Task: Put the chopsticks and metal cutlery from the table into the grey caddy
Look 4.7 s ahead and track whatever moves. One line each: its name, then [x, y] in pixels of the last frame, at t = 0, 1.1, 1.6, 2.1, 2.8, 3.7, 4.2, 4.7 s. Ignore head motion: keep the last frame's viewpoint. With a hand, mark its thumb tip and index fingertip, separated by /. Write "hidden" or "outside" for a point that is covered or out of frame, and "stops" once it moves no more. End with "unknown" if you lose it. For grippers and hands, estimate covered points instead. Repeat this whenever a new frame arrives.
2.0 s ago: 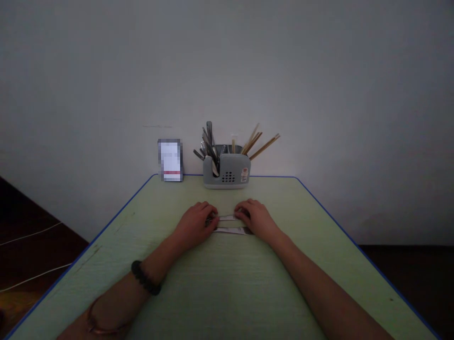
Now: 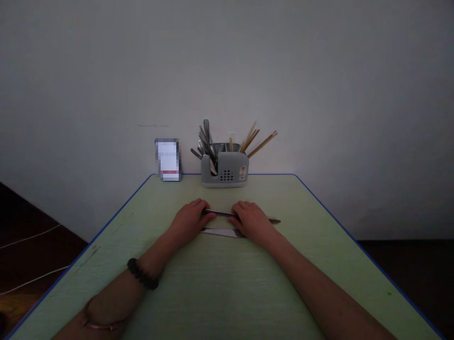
silver table knife: [241, 216] [247, 199] [242, 197] [242, 201] [241, 201] [242, 199] [242, 198] [244, 143]
left hand: [213, 213]/[208, 212] [213, 209]/[213, 199] [211, 206]/[212, 206] [217, 208]/[219, 203] [214, 208]/[215, 218] [214, 207]/[218, 202] [217, 209]/[219, 200] [206, 198]/[204, 191]
right hand: [230, 217]/[233, 216] [253, 189]/[242, 195] [245, 193]/[244, 195] [246, 194]/[243, 194] [247, 191]/[243, 197] [252, 190]/[247, 194] [252, 186]/[247, 192] [248, 133]/[249, 137]

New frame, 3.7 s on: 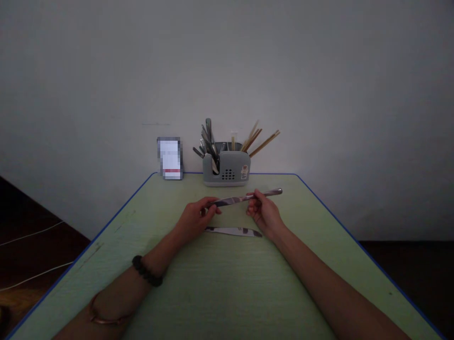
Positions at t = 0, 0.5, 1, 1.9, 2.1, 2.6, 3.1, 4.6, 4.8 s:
silver table knife: [244, 198] [244, 197] [248, 143] [215, 126] [214, 124] [220, 141] [215, 141] stops
silver table knife: [220, 230] [220, 230] [220, 230] [220, 230] [220, 230] [220, 230] [220, 230] [224, 214] [226, 208]
left hand: [216, 206]/[219, 201] [219, 207]/[221, 199] [208, 196]/[206, 190] [208, 203]/[212, 198] [209, 203]/[212, 199] [210, 203]/[213, 200] [210, 205]/[214, 202] [214, 210]/[215, 211] [217, 213]/[215, 209]
right hand: [254, 189]/[249, 193] [254, 185]/[249, 191] [252, 132]/[252, 136] [209, 119]/[208, 119] [209, 102]/[209, 99] [219, 133]/[223, 117] [230, 157]/[220, 140] [235, 211]/[239, 209] [241, 206]/[240, 204]

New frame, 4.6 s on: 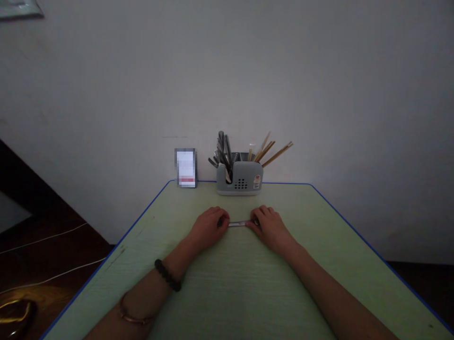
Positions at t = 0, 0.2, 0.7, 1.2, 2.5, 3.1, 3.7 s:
silver table knife: [237, 224] [239, 219] [239, 216] [239, 218] [272, 233] [272, 234] [278, 233]
left hand: [227, 220]/[228, 220] [231, 224]/[229, 219] [224, 216]/[221, 216] [222, 214]/[218, 211] [225, 217]/[226, 218] stops
right hand: [248, 222]/[252, 220] [254, 217]/[253, 215] [253, 219]/[249, 213] [251, 220]/[247, 217] [246, 226]/[246, 223] [244, 225]/[243, 223] [243, 225]/[245, 227]

